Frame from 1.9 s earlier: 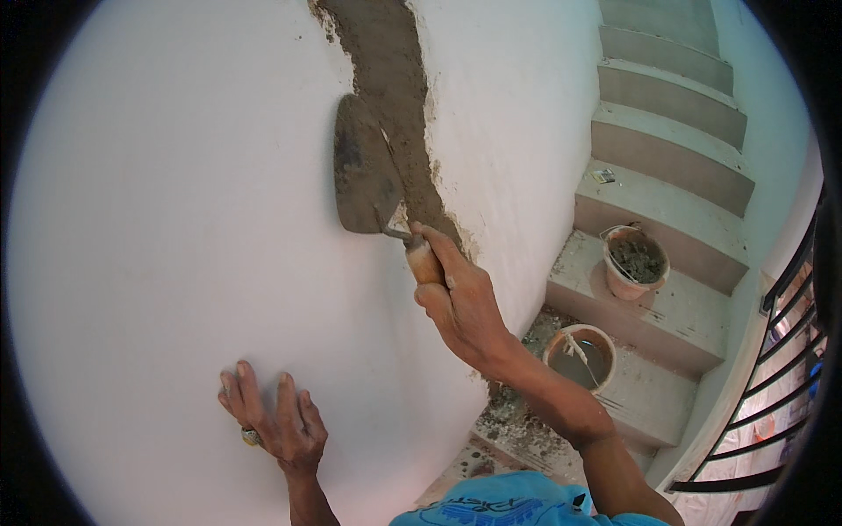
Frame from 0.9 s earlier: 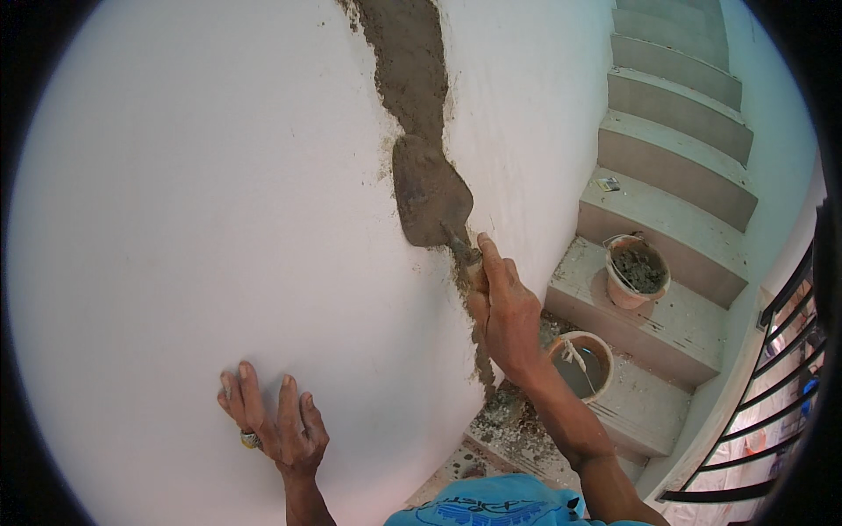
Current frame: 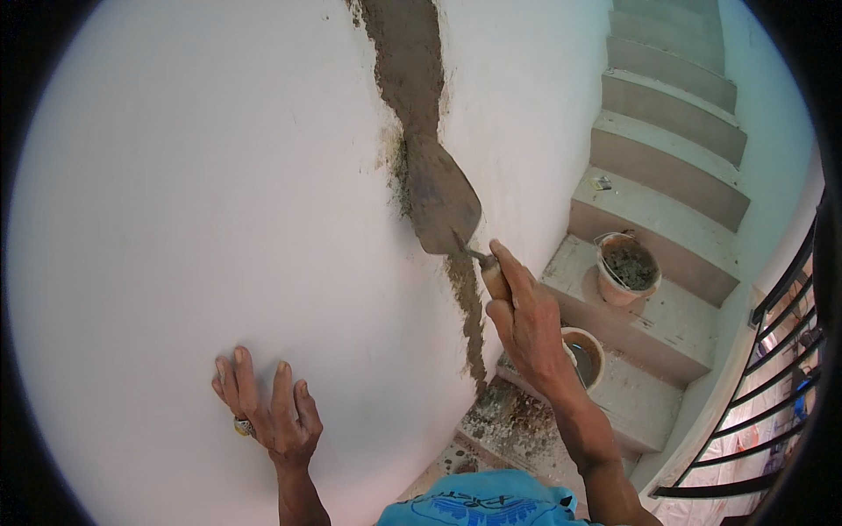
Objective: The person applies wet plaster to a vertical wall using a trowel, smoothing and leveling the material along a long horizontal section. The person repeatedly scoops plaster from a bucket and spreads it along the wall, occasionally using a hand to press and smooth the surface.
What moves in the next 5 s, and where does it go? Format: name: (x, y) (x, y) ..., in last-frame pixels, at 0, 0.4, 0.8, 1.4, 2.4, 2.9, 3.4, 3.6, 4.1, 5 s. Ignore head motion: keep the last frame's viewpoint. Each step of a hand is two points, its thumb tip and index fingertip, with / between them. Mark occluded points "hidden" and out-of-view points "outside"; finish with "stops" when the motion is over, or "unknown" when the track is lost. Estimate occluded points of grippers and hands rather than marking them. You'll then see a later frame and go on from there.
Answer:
metal trowel with wooden handle: (451, 220) (459, 233) (470, 269) (475, 302) (411, 271) (412, 277) (412, 280) (432, 285) (444, 286) (440, 294)
right hand: (495, 299)/(502, 241) (500, 310)/(505, 257) (506, 330)/(509, 285) (502, 359)/(508, 316) (449, 349)/(451, 300) (452, 350)/(451, 302) (452, 350)/(453, 305) (461, 354)/(466, 309) (466, 359)/(476, 311) (462, 367)/(470, 319)

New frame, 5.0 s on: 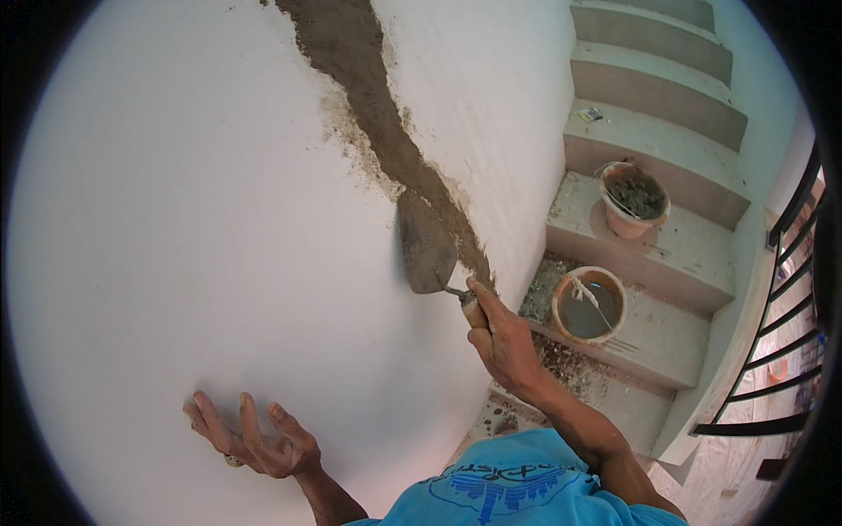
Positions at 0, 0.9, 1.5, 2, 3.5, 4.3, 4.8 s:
metal trowel with wooden handle: (433, 259) (401, 244) (435, 235) (392, 241) (462, 264) (420, 226) (466, 244)
left hand: (262, 406)/(246, 393) (262, 410)/(245, 396) (262, 410)/(245, 396) (262, 412)/(245, 399) (261, 409)/(244, 395) (233, 399)/(204, 381) (141, 386)/(106, 358)
right hand: (471, 332)/(469, 280) (446, 327)/(444, 270) (463, 318)/(469, 265) (443, 328)/(436, 272) (486, 330)/(494, 284) (466, 304)/(470, 248) (506, 302)/(507, 267)

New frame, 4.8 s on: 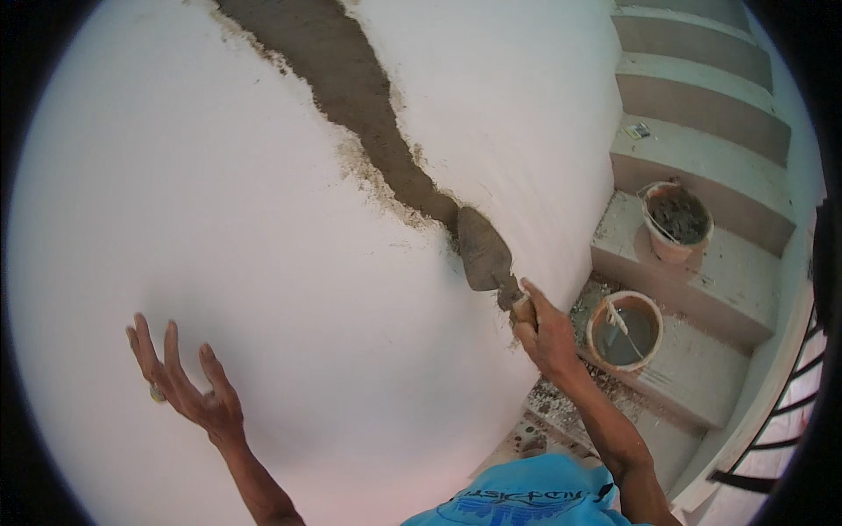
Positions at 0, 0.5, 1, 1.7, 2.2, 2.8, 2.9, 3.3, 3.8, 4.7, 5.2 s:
metal trowel with wooden handle: (489, 262) (454, 135) (424, 143) (398, 153) (408, 168) (398, 171) (392, 161) (410, 171) (414, 168) (418, 182) (427, 182)
left hand: (198, 343)/(174, 321) (199, 303)/(167, 271) (206, 304)/(170, 269) stops
right hand: (522, 318)/(526, 285) (526, 159)/(523, 145) (498, 117)/(493, 118) (472, 117)/(467, 122) (478, 133)/(470, 134) (470, 136)/(464, 138) (469, 129)/(463, 130) (480, 133)/(473, 135) (480, 130)/(479, 134) (483, 142)/(478, 143) (493, 147)/(489, 146)

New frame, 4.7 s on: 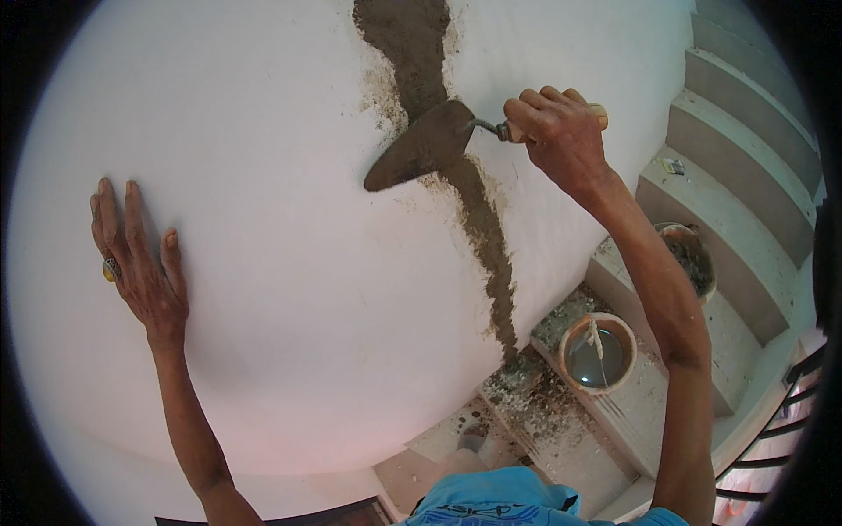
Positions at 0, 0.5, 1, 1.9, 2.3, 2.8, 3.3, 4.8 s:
metal trowel with wooden handle: (442, 138) (452, 141) (429, 122) (458, 176) (466, 103) (433, 101) (429, 110) outside
right hand: (528, 119)/(523, 119) (535, 128)/(533, 126) (516, 111)/(515, 112) (534, 152)/(530, 153) (550, 120)/(549, 116) (527, 91)/(521, 91) (520, 100)/(515, 101) (557, 2)/outside

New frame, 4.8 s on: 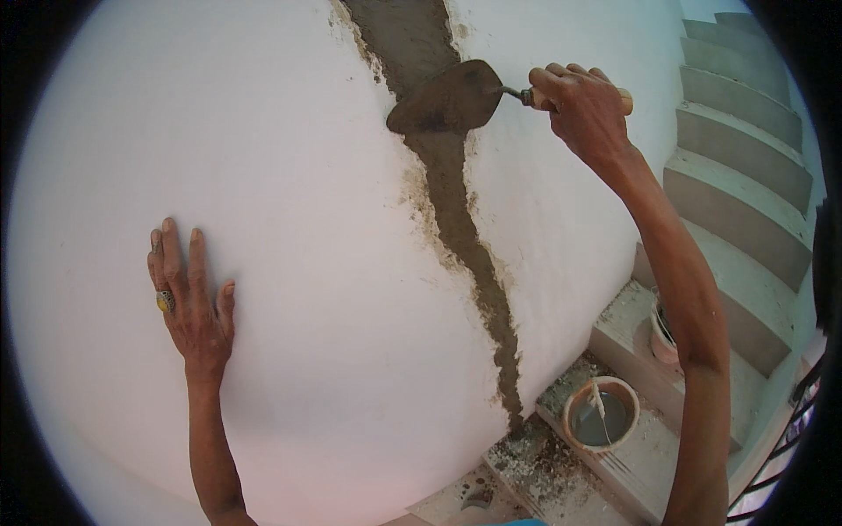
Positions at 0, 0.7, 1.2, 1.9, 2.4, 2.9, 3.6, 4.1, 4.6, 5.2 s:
metal trowel with wooden handle: (467, 96) (489, 414) (511, 429) hidden hidden hidden hidden hidden hidden hidden
left hand: (227, 271)/(200, 229) (240, 233)/(208, 184) (326, 35)/outside (362, 34)/outside (343, 17)/outside (353, 24)/outside outside unknown
right hand: (556, 100)/(546, 100) (530, 436)/(531, 415) (530, 460)/(534, 453) outside outside outside outside outside outside outside

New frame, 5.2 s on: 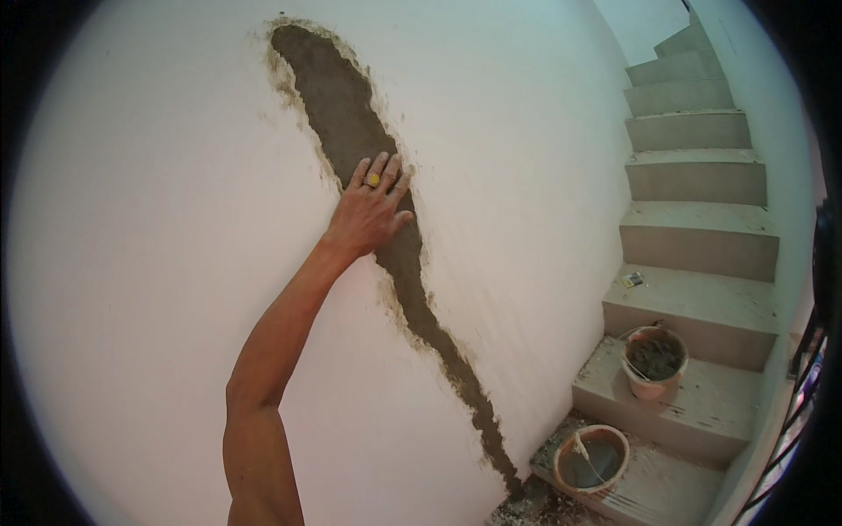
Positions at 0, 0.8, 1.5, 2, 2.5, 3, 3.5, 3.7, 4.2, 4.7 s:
metal trowel with wooden handle: hidden hidden (501, 365) (494, 329) (568, 448) outside outside outside outside (535, 515)
left hand: (409, 208)/(407, 168) (493, 415)/(493, 390) (246, 441)/(229, 423) (286, 441)/(267, 426) (307, 438)/(295, 423) (311, 451)/(306, 431) (312, 455)/(310, 434) (340, 456)/(345, 435) (443, 510)/(451, 500) (441, 524)/(448, 517)
right hand: outside outside (504, 423)/(511, 397) (499, 387)/(500, 376) (558, 493)/(564, 489) outside outside outside outside outside

